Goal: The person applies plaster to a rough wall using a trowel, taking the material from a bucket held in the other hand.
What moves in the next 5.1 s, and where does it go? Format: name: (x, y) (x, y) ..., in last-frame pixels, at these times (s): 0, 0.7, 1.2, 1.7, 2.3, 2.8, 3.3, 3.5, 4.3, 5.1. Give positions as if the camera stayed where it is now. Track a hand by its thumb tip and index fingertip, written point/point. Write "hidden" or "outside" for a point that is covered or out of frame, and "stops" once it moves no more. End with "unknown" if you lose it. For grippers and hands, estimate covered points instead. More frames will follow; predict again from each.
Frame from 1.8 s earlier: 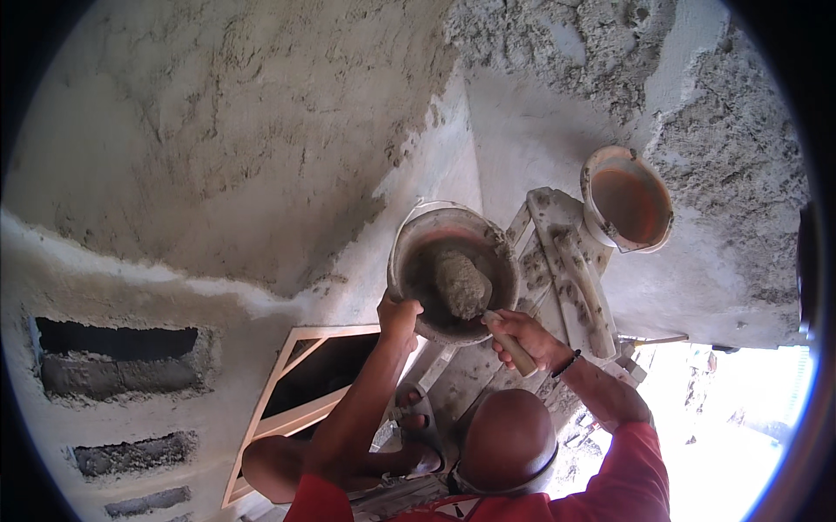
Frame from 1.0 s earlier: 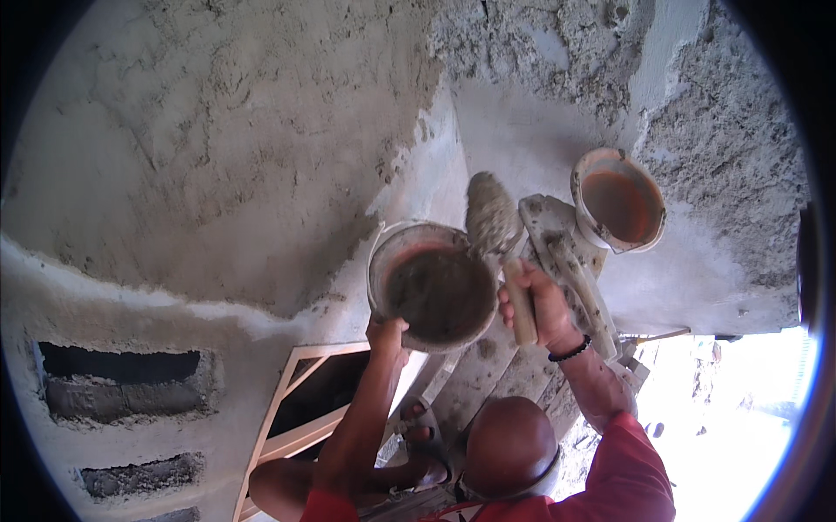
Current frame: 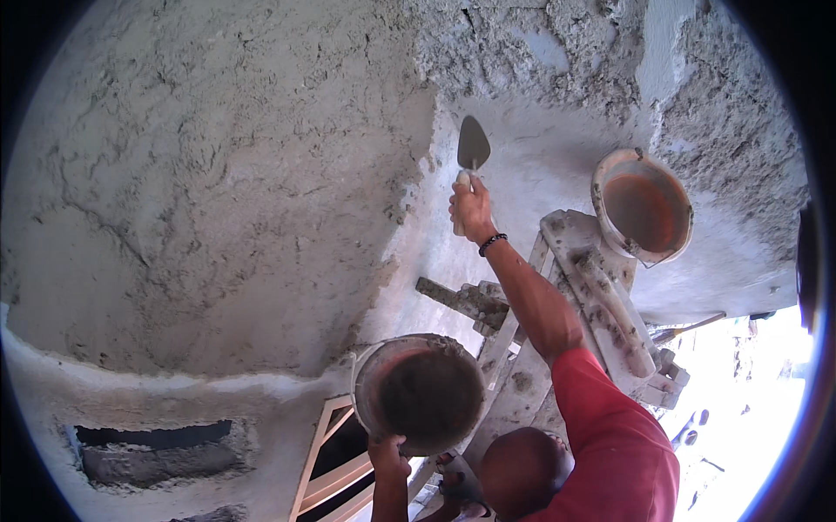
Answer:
plaster-coated bucket with wire handle: (419, 394) (413, 418) (429, 405) (434, 394) (447, 368) (472, 328) (505, 325) (508, 332) (500, 330) (453, 328)
wooden-handled trowel: (469, 170) (425, 172) (562, 138) (436, 119) (480, 211) (497, 301) (518, 338) (545, 322) (515, 377) (597, 163)
left hand: (401, 438)/(388, 424) (397, 462)/(381, 447) (409, 450)/(403, 440) (415, 435)/(403, 421) (422, 415)/(406, 395) (439, 372)/(431, 347) (465, 363)/(458, 335) (465, 367)/(458, 339) (462, 360)/(454, 337) (419, 380)/(406, 358)
right hand: (453, 185)/(456, 175) (412, 190)/(411, 188) (546, 156)/(544, 141) (446, 150)/(461, 126) (504, 270)/(491, 244) (525, 329)/(517, 313) (554, 344)/(540, 333) (582, 347)/(570, 336) (528, 383)/(525, 382) (618, 222)/(597, 200)

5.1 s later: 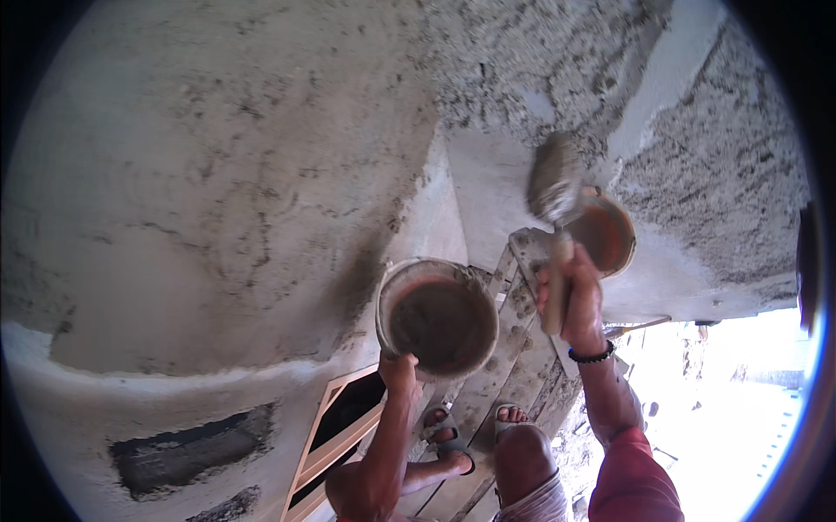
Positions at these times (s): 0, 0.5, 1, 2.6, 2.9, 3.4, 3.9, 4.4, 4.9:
plaster-coated bucket with wire handle: (438, 320) (392, 397) (373, 428) (369, 444) (392, 412) (407, 364) (414, 411) (409, 403) (380, 349)
wooden-handled trowel: (558, 226) (390, 163) (421, 198) (398, 169) (507, 390) (522, 377) (468, 489) (409, 495) (555, 341)
left hand: (412, 361)/(400, 343) (367, 441)/(351, 416) (339, 472)/(325, 455) (329, 487)/(309, 450) (339, 467)/(322, 425) (302, 440)/(291, 364) (281, 466)/(277, 388) (298, 456)/(290, 386) (309, 426)/(296, 378)
right hand: (565, 264)/(554, 247) (386, 211)/(402, 187) (407, 212)/(406, 210) (361, 207)/(386, 181) (541, 462)/(532, 424) (569, 467)/(544, 411) outside/(512, 500) outside/(429, 496) (642, 411)/(583, 389)

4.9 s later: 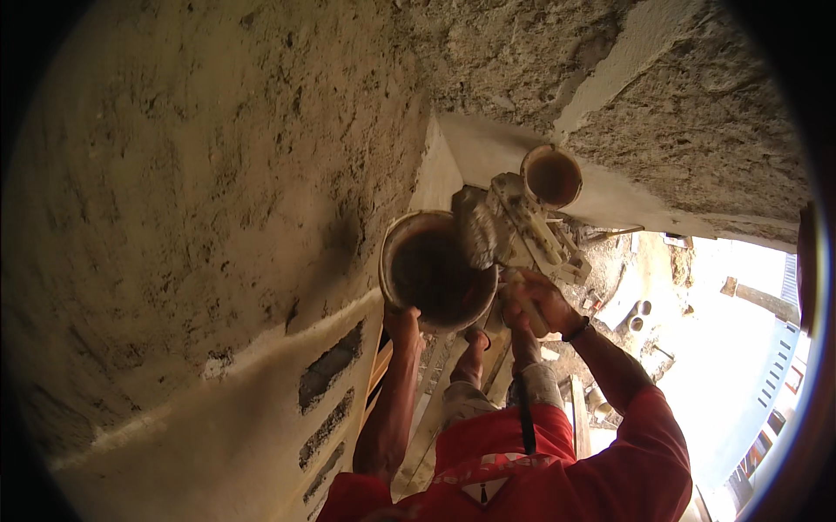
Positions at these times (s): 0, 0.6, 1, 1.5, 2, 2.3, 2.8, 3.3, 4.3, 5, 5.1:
plaster-coated bucket with wire handle: (438, 270) (419, 337) (421, 347) (433, 342) (432, 339) (435, 329) (434, 329) (443, 335) (439, 329) (435, 322) (440, 310)
wooden-handled trowel: (496, 264) (573, 139) (417, 165) (432, 148) (413, 158) (460, 151) (467, 116) (435, 121) (526, 141) (452, 188) (484, 242)
left hand: (415, 310)/(400, 292) (400, 373)/(384, 358) (409, 383)/(392, 371) (422, 379)/(404, 369) (421, 377)/(404, 366) (421, 366)/(403, 353) (418, 364)/(399, 349) (430, 369)/(411, 358) (420, 365)/(403, 348) (417, 357)/(400, 340) (421, 344)/(406, 329)
right hand: (522, 283)/(508, 277) (553, 147)/(559, 141) (397, 199)/(409, 180) (422, 158)/(422, 156) (408, 178)/(405, 176) (459, 171)/(453, 164) (457, 139)/(462, 129) (431, 134)/(428, 131) (516, 157)/(516, 147) (446, 226)/(453, 207) (490, 285)/(488, 260)

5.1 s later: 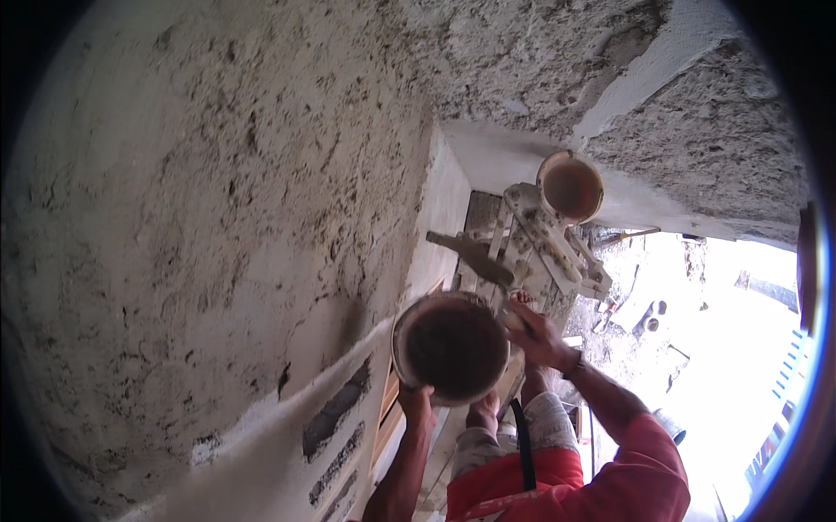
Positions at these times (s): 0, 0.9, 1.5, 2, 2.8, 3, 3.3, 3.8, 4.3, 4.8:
plaster-coated bucket with wire handle: (451, 348) (497, 309) (500, 308) (464, 297) (418, 397) (413, 408) (420, 413) (429, 414) (425, 409) (429, 403)
wooden-handled trowel: (500, 282) (535, 288) (512, 347) (503, 345) (532, 200) (385, 247) (450, 241) (408, 233) (389, 279) (574, 217)
left hand: (431, 387)/(414, 370) (451, 342)/(437, 311) (452, 339)/(441, 306) (429, 340)/(420, 320) (400, 432)/(382, 414) (400, 442)/(385, 430) (405, 447)/(392, 435) (415, 449)/(399, 437) (412, 443)/(395, 429) (413, 439)/(396, 425)
right hand: (508, 333)/(505, 303) (563, 332)/(556, 312) (532, 364)/(528, 356) (527, 355)/(509, 354) (503, 220)/(502, 216) (391, 281)/(402, 261) (437, 264)/(440, 256) (398, 261)/(399, 254) (392, 309)/(385, 300) (550, 229)/(549, 219)

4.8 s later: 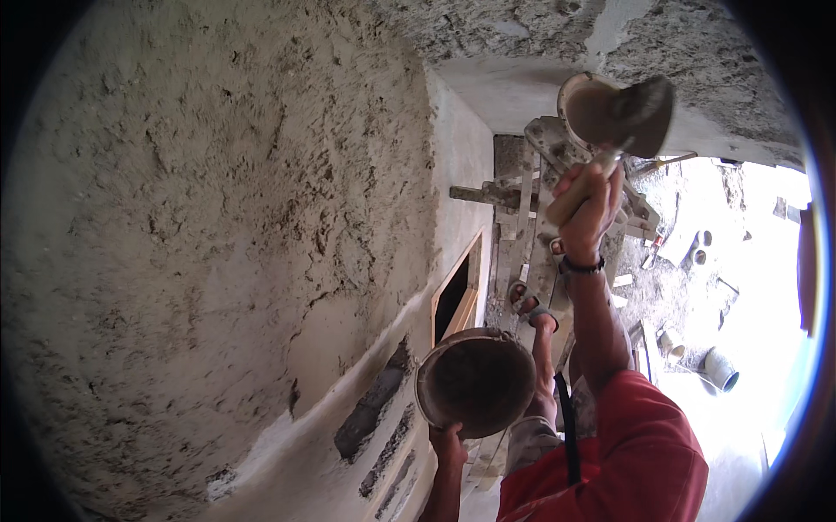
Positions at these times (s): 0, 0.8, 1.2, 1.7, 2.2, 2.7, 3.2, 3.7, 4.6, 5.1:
plaster-coated bucket with wire handle: (475, 382) (488, 383) (490, 384) (483, 375) (478, 368) (477, 374) (503, 327) (514, 328) (529, 389) (537, 399)
wooden-handled trowel: (618, 147) (459, 169) (421, 170) (400, 182) (688, 154) (449, 226) (548, 314) (538, 355) (547, 401) (527, 430)
left hand: (461, 424)/(442, 410) (474, 425)/(457, 412) (477, 426)/(459, 413) (471, 420)/(452, 404) (459, 413)/(441, 393) (459, 415)/(438, 395) (467, 377)/(446, 346) (456, 376)/(436, 341) (458, 415)/(443, 376) (456, 407)/(447, 366)
right hand: (591, 167)/(587, 154) (449, 191)/(450, 182) (412, 190)/(412, 186) (408, 214)/(401, 205) (654, 167)/(652, 156) (440, 290)/(451, 255) (568, 346)/(555, 314) (577, 378)/(563, 350) (582, 412)/(578, 393) (581, 449)/(592, 436)

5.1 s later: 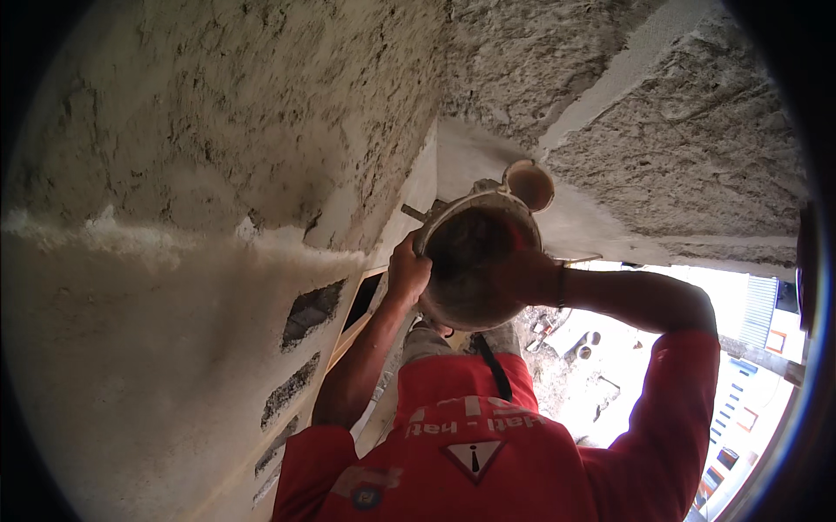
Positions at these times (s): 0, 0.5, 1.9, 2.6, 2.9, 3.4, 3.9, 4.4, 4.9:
plaster-coated bucket with wire handle: (477, 258) (483, 217) (466, 228) (465, 220) (464, 215) (472, 228) (453, 229) (463, 190) (474, 186)
wooden-handled trowel: (473, 269) (480, 217) (460, 262) (507, 219) (491, 245) (493, 255) (538, 228) (525, 200) (528, 195)
left hand: (426, 258)/(428, 231) (449, 245)/(435, 215) (422, 263)/(406, 229) (423, 256)/(411, 225) (425, 253)/(414, 225) (436, 260)/(421, 235) (430, 244)/(420, 231) (443, 199)/(436, 187) (456, 194)/(449, 185)
right hand: (506, 282)/(511, 279) (509, 228)/(502, 211) (477, 293)/(464, 273) (532, 258)/(523, 234) (514, 279)/(504, 259) (505, 287)/(501, 265) (536, 239)/(536, 238) (531, 204)/(532, 207) (530, 203)/(530, 200)

